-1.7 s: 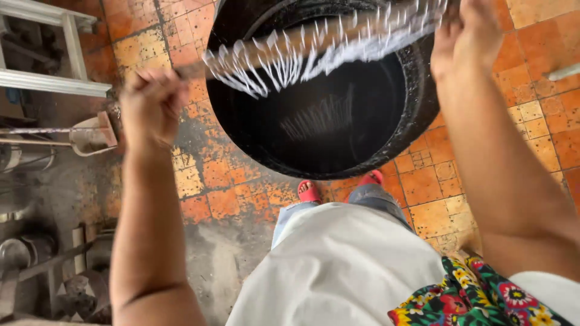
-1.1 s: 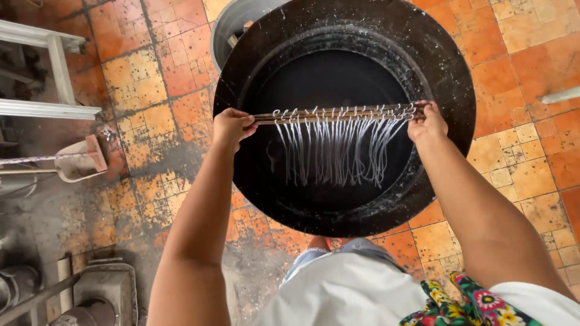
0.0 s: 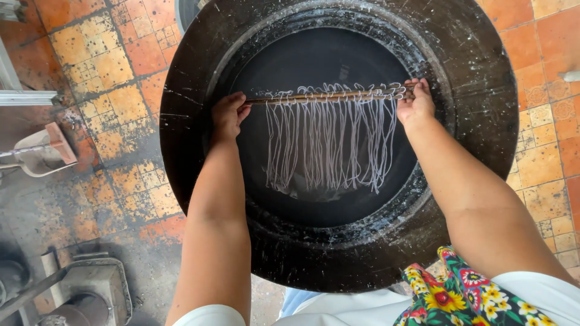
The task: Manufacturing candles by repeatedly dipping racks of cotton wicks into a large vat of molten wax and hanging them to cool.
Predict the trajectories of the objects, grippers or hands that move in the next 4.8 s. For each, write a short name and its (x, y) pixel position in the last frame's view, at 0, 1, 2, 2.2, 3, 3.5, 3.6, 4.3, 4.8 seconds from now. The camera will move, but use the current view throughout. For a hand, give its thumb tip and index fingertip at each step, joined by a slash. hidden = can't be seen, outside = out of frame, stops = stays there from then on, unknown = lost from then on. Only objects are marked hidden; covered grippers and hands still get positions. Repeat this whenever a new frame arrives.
bundle of wooden rods with white wicks: (326, 97) (330, 104) (332, 101) (332, 100) (330, 97) (335, 80) (336, 67) (332, 145) (334, 121)
left hand: (245, 96)/(241, 94) (245, 111)/(240, 111) (241, 105)/(239, 102) (248, 104)/(240, 99) (248, 101)/(243, 96) (230, 90)/(227, 83) (219, 82)/(216, 74) (257, 145)/(254, 139) (253, 126)/(248, 121)
right hand: (421, 82)/(424, 78) (426, 83)/(429, 77) (427, 85)/(430, 79) (427, 85)/(429, 79) (424, 80)/(422, 76) (453, 53)/(454, 49) (470, 40)/(467, 37) (423, 130)/(416, 130) (427, 102)/(421, 104)

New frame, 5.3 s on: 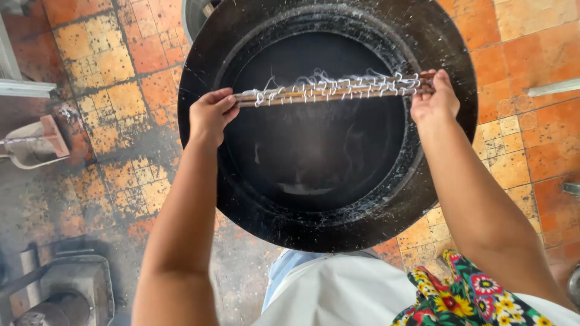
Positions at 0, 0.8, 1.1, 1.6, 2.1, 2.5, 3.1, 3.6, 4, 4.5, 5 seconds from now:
bundle of wooden rods with white wicks: (331, 91) (324, 98) (320, 90) (320, 83) (320, 87) (320, 89) (323, 90) (324, 83) (319, 85) stops
left hand: (233, 96)/(228, 90) (246, 97)/(243, 91) (245, 90)/(241, 84) (246, 85)/(242, 80) (246, 89)/(242, 84) (246, 91)/(242, 86) (250, 92)/(246, 87) (246, 86)/(241, 81) (243, 88)/(239, 84) (240, 92)/(237, 87) (240, 92)/(237, 87)
right hand: (442, 71)/(442, 68) (416, 87)/(416, 85) (404, 74)/(403, 73) (399, 72)/(398, 70) (398, 75)/(398, 70) (395, 78)/(395, 74) (400, 77)/(401, 74) (404, 71)/(406, 67) (399, 73)/(401, 68) (391, 67)/(393, 61) (391, 68)/(393, 62)

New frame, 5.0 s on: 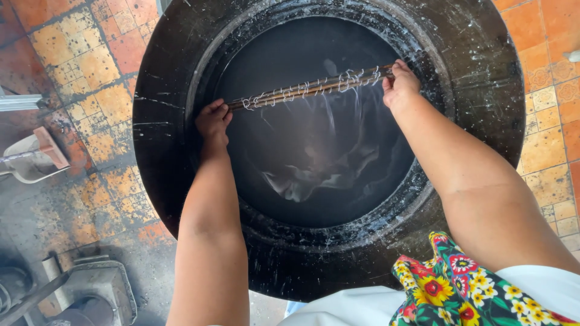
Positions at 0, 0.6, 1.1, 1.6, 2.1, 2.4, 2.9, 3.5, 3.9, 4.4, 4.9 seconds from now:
bundle of wooden rods with white wicks: (308, 91) (312, 91) (315, 94) (319, 177) (328, 228) (325, 228) (326, 235) (328, 244) (329, 252) (329, 246) (328, 243)
single wooden rod with white wicks: hidden hidden hidden hidden hidden hidden (317, 265) (318, 269) (325, 257) (322, 249) (310, 187)
left hand: (226, 105)/(222, 99) (229, 107)/(225, 102) (207, 122)/(201, 113) (179, 234)/(178, 223) (191, 278)/(191, 269) (196, 273)/(197, 269) (204, 273)/(202, 269) (203, 276)/(206, 265) (212, 269)/(216, 261) (212, 263)/(214, 257) (179, 226)/(184, 222)
right hand: (394, 65)/(396, 58) (398, 66)/(401, 61) (438, 71)/(440, 63) (472, 193)/(475, 189) (450, 253)/(455, 248) (443, 247)/(447, 245) (444, 253)/(451, 254) (439, 260)/(446, 259) (447, 288)/(461, 281) (330, 291)/(321, 281) (329, 286)/(322, 278)

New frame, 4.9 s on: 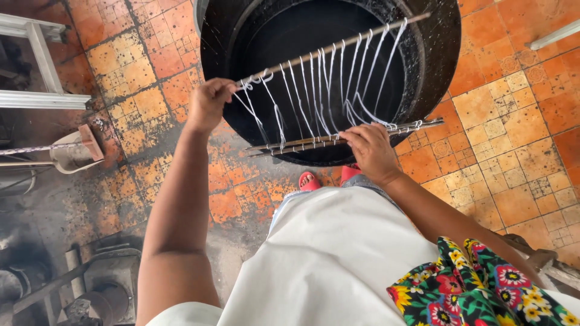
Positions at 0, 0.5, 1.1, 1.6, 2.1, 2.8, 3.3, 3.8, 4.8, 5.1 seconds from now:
single wooden rod with white wicks: (328, 49) outside outside outside outside outside outside outside outside outside
left hand: (233, 86)/(236, 87) outside outside outside outside/(170, 10) outside outside outside outside (305, 13)/(306, 21)
right hand: (346, 140)/(340, 133) (353, 142)/(342, 134) (353, 141)/(350, 122) outside outside outside outside outside outside outside

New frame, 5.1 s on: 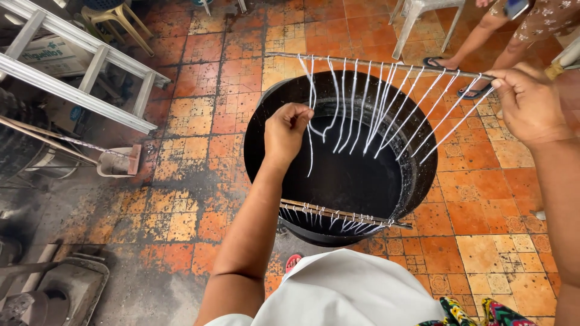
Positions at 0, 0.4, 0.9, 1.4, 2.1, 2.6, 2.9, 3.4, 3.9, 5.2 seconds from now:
single wooden rod with white wicks: (381, 63) (378, 63) (396, 37) (396, 45) (372, 59) (354, 62) (344, 55) (340, 54) (341, 55) (352, 44)
left hand: (309, 111)/(309, 115) (306, 125)/(304, 118) (287, 112)/(290, 108) (299, 59)/(298, 59) (376, 64)/(377, 55) (406, 80)/(417, 72) (404, 79)/(417, 67) (406, 75)/(419, 63) (436, 77)/(434, 69) (390, 49)/(391, 52)
right hand: (501, 77)/(488, 73) (501, 75)/(489, 70) (529, 51)/(519, 41) (530, 52)/(519, 43) (487, 78)/(477, 65) (473, 92)/(467, 82) (465, 90)/(467, 87) (460, 81)/(457, 76) (460, 78)/(462, 81) (479, 70)/(476, 78)

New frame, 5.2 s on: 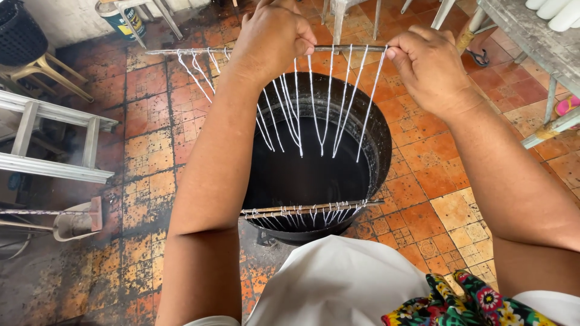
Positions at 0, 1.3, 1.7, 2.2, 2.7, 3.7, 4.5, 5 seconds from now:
single wooden rod with white wicks: (276, 49) (280, 40) (284, 40) (288, 36) (295, 22) (313, 13) (310, 26) (310, 18)
left hand: (311, 46)/(313, 49) (285, 31)/(288, 40) (285, 15)/(285, 12) (291, 33)/(291, 37) unknown
right hand: (392, 49)/(392, 57) (404, 42)/(405, 51) (408, 42)/(410, 52) (418, 37)/(420, 47) (435, 21)/(434, 29) (447, 23)/(449, 30) (448, 35)/(446, 41) (450, 30)/(449, 37)

